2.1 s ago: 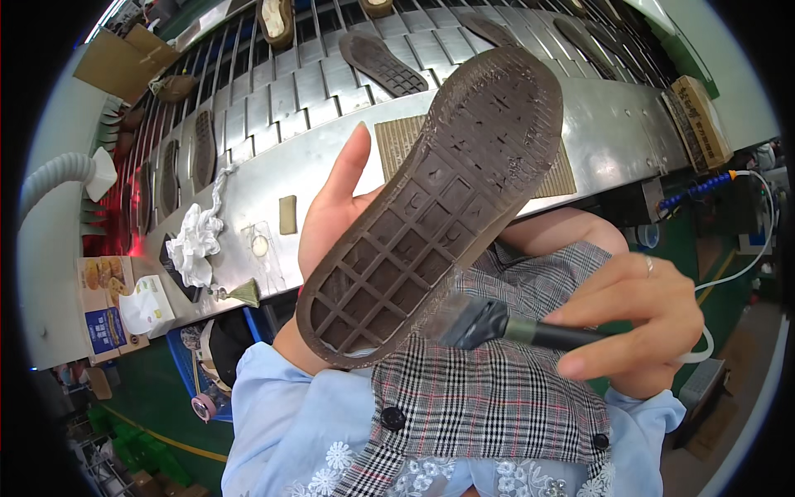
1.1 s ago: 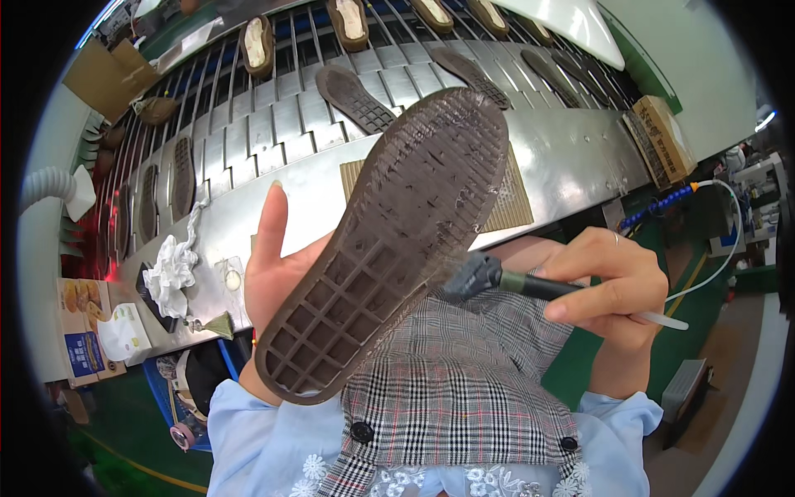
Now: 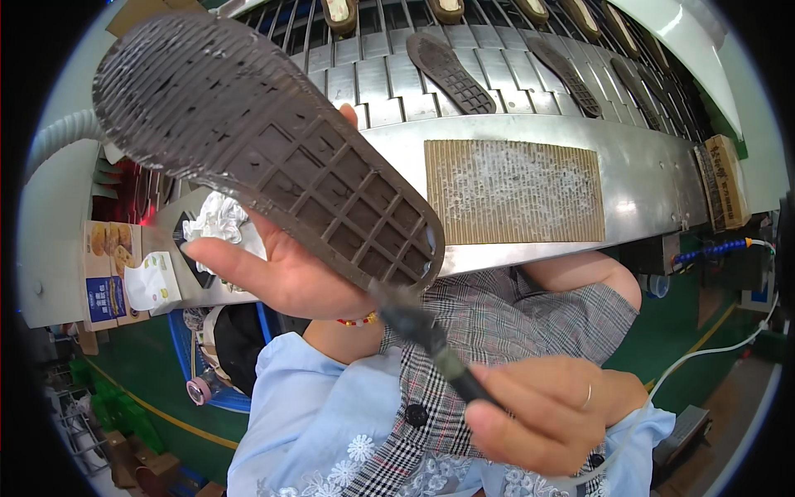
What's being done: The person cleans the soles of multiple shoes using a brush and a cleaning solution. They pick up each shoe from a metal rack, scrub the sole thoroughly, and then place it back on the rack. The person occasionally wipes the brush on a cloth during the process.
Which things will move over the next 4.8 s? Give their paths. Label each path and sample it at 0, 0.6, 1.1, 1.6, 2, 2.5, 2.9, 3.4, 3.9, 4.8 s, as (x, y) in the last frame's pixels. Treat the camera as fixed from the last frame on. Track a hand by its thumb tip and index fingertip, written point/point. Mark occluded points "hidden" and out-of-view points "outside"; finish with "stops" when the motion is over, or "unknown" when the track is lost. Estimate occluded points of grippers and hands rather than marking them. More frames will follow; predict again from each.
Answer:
black brush with feed tube: (450, 363) (527, 288) (564, 239) (574, 237) (544, 247) (454, 362) (471, 315) (464, 352) (510, 359) (573, 268)
brown rubber shoe sole: (276, 155) (379, 119) (372, 73) stops
brown rubber shoe sole: (242, 126) (242, 126) (260, 111) (288, 63) (456, 154) (376, 134) (373, 137) (428, 171) (458, 209) (443, 211)
left hand: (192, 250)/(231, 123) (316, 97)/(375, 72) (262, 129)/(244, 126) (235, 75)/(277, 32) (393, 150)/(466, 106) (329, 185)/(400, 91) (294, 152)/(381, 68) (366, 129)/(460, 108) (383, 141)/(481, 156) (441, 217)/(489, 212)
right hand: (471, 409)/(465, 409) (551, 360)/(558, 317) (587, 285)/(584, 253) (632, 264)/(602, 231) (613, 284)/(590, 242) (496, 404)/(509, 391) (491, 398)/(488, 379) (511, 404)/(489, 397) (566, 405)/(549, 388) (653, 291)/(613, 252)

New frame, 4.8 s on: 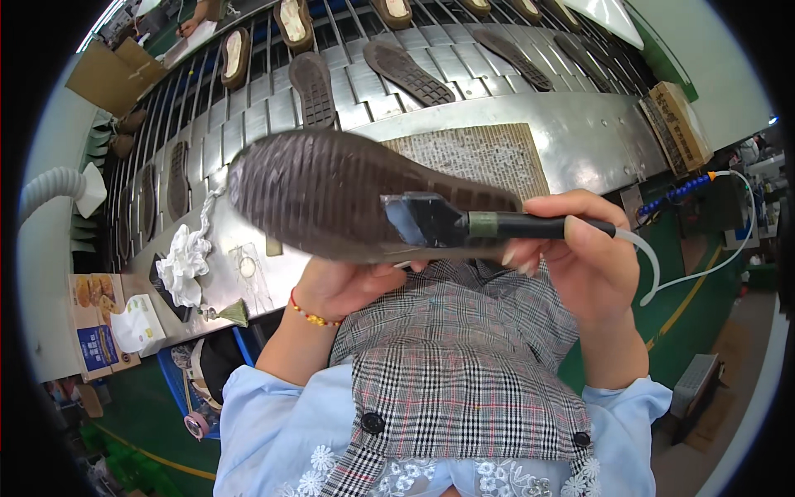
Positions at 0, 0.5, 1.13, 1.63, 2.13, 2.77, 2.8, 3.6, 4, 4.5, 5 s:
black brush with feed tube: (484, 225) (487, 231) (422, 286) (413, 290) (394, 320) (430, 327) (426, 326) (486, 349) (500, 335) (537, 267) (536, 215)
brown rubber shoe sole: (366, 205) (415, 233) (348, 172) (299, 169) (261, 178) (328, 188) (332, 188) (400, 230) (411, 231) (415, 229) (291, 136)
left hand: (363, 210)/(413, 198) (391, 232)/(434, 218) (332, 197)/(377, 141) (281, 203)/(309, 123) (223, 192)/(243, 118) (283, 160)/(339, 126) (286, 159)/(343, 126) (331, 172)/(431, 174) (314, 174)/(432, 182) (303, 187)/(414, 180) (227, 123)/(303, 97)
right hand: (579, 228)/(525, 201) (546, 258)/(519, 225) (474, 355)/(468, 315) (463, 353)/(461, 309) (449, 373)/(436, 350) (484, 386)/(453, 370) (486, 386)/(455, 370) (534, 374)/(534, 378) (582, 366)/(548, 357) (602, 329)/(577, 321) (581, 268)/(565, 229)

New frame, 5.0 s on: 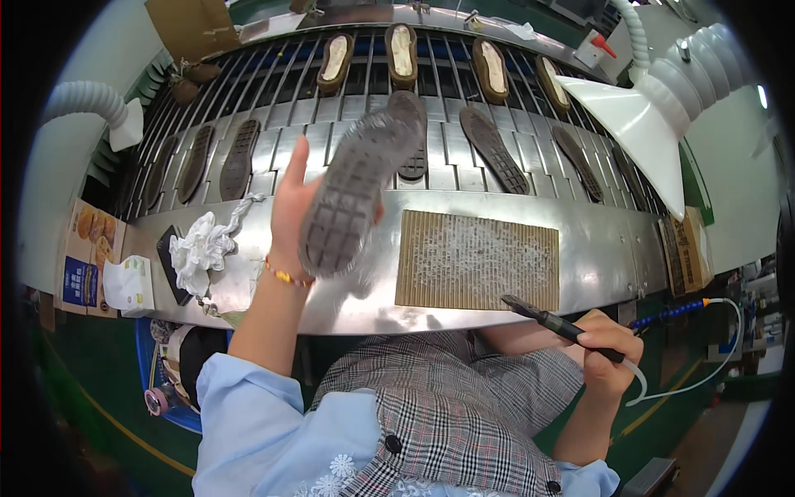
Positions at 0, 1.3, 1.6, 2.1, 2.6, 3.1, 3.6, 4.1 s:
black brush with feed tube: (553, 323) (461, 304) (440, 349) (413, 361) (393, 389) (394, 417) (454, 392) (493, 365)
brown rubber shoe sole: (358, 186) (335, 163) stops
brown rubber shoe sole: (240, 159) (391, 225) (367, 215) (316, 209) (371, 235) (389, 263) (403, 291) (410, 300)
left hand: (297, 144)/(378, 152) (351, 230)/(400, 188) (356, 271)/(379, 178) (280, 233)/(319, 154) (322, 203)/(389, 178) (356, 212)/(426, 216) (358, 223)/(438, 246) (346, 242)/(424, 271)
right hand: (578, 372)/(573, 339) (517, 336)/(502, 307) (449, 420)/(460, 395) (446, 417)/(447, 392) (436, 425)/(424, 411) (456, 435)/(436, 417) (506, 439)/(485, 426) (547, 435)/(523, 419)

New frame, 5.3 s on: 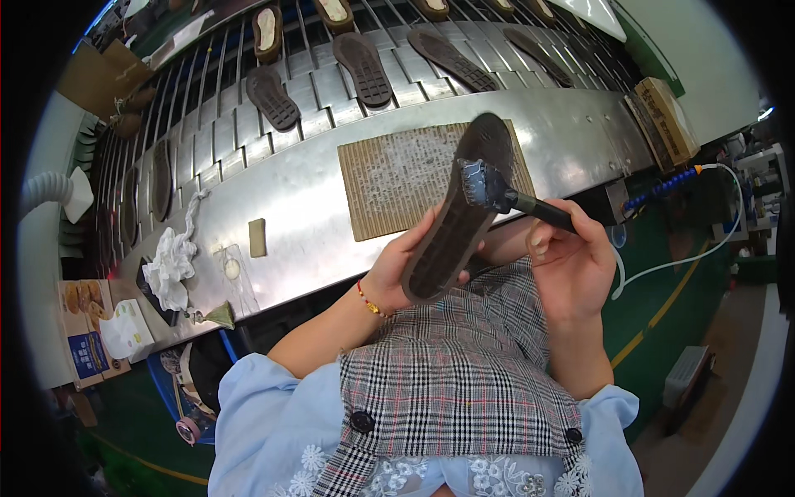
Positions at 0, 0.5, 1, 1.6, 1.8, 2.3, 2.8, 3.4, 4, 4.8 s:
black brush with feed tube: (525, 203) (410, 242) (369, 307) (385, 279) (389, 287) (391, 297) (371, 333) (368, 319) (413, 297) (491, 283)
brown rubber shoe sole: (460, 209) (335, 125) (223, 167) (185, 173) (198, 161) (290, 148) (266, 154) (317, 153) (359, 173) (393, 209)
left hand: (423, 214)/(465, 207) (319, 198)/(334, 134) (233, 238)/(274, 147) (184, 243)/(192, 145) (185, 225)/(201, 135) (234, 164)/(291, 102) (215, 179)/(262, 105) (240, 158)/(323, 115) (278, 157)/(365, 141) (272, 172)/(375, 169)
right hand: (581, 214)/(545, 200) (461, 321)/(469, 273) (432, 359)/(429, 330) (445, 357)/(437, 318) (434, 351)/(419, 314) (443, 360)/(420, 339) (427, 371)/(409, 351) (432, 378)/(412, 363) (481, 360)/(450, 344) (575, 327)/(539, 310)

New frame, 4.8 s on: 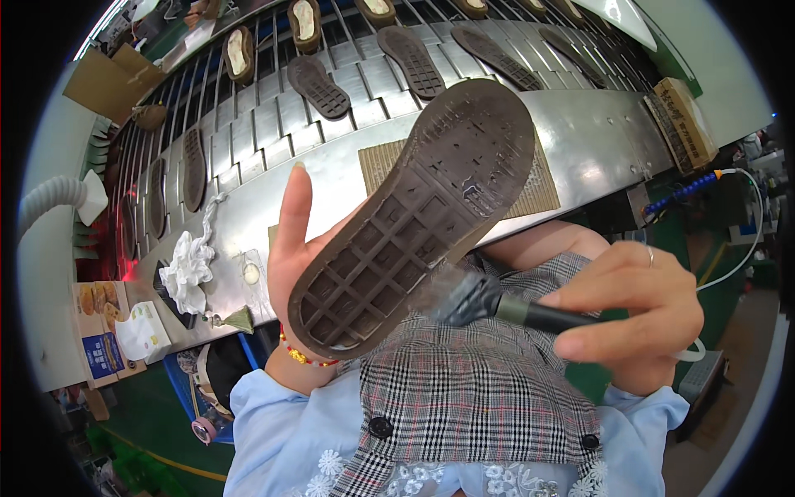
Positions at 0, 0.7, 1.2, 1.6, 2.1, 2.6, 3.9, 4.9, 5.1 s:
black brush with feed tube: (513, 309) (559, 254) (583, 160) (553, 181) (511, 171) (385, 268) (375, 337) (454, 274) (477, 264)
brown rubber shoe sole: (414, 221) (336, 156) (307, 133) (259, 119) stops
brown rubber shoe sole: (194, 169) (194, 169) (194, 169) (209, 154) (191, 161) (331, 162) (328, 192) (354, 226) (357, 230)
right hand: (593, 356)/(560, 338) (614, 311)/(604, 285) (637, 181)/(605, 150) (600, 193)/(573, 171) (571, 175)/(532, 165) (445, 348)/(439, 304) (444, 396)/(403, 374) (529, 352)/(506, 333) (558, 343)/(534, 328)

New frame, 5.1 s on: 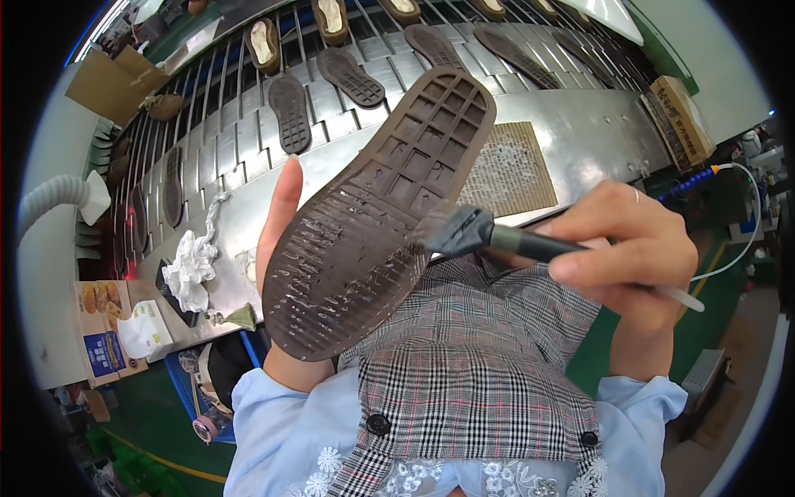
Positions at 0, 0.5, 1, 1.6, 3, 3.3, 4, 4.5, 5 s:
black brush with feed tube: (506, 239) (524, 209) (413, 274) (384, 337) (449, 336) (478, 303) (515, 306) (560, 230) (439, 304)
brown rubber shoe sole: (376, 217) (345, 187) (330, 179) (257, 189) (363, 193) (392, 207) (422, 229) (413, 227) (371, 181)
left hand: (285, 177)/(371, 168) (327, 217)/(368, 170) (326, 190)/(361, 126) (246, 210)/(284, 119) (325, 149)/(385, 113) (357, 148)/(438, 133) (341, 169)/(437, 171) (325, 172)/(423, 160) (305, 141)/(394, 123)
right hand: (584, 311)/(561, 298) (622, 221)/(567, 186) (459, 343)/(456, 301) (444, 382)/(435, 353) (526, 360)/(497, 343) (557, 351)/(535, 342) (604, 325)/(576, 319) (630, 281)/(610, 251) (514, 315)/(491, 283)

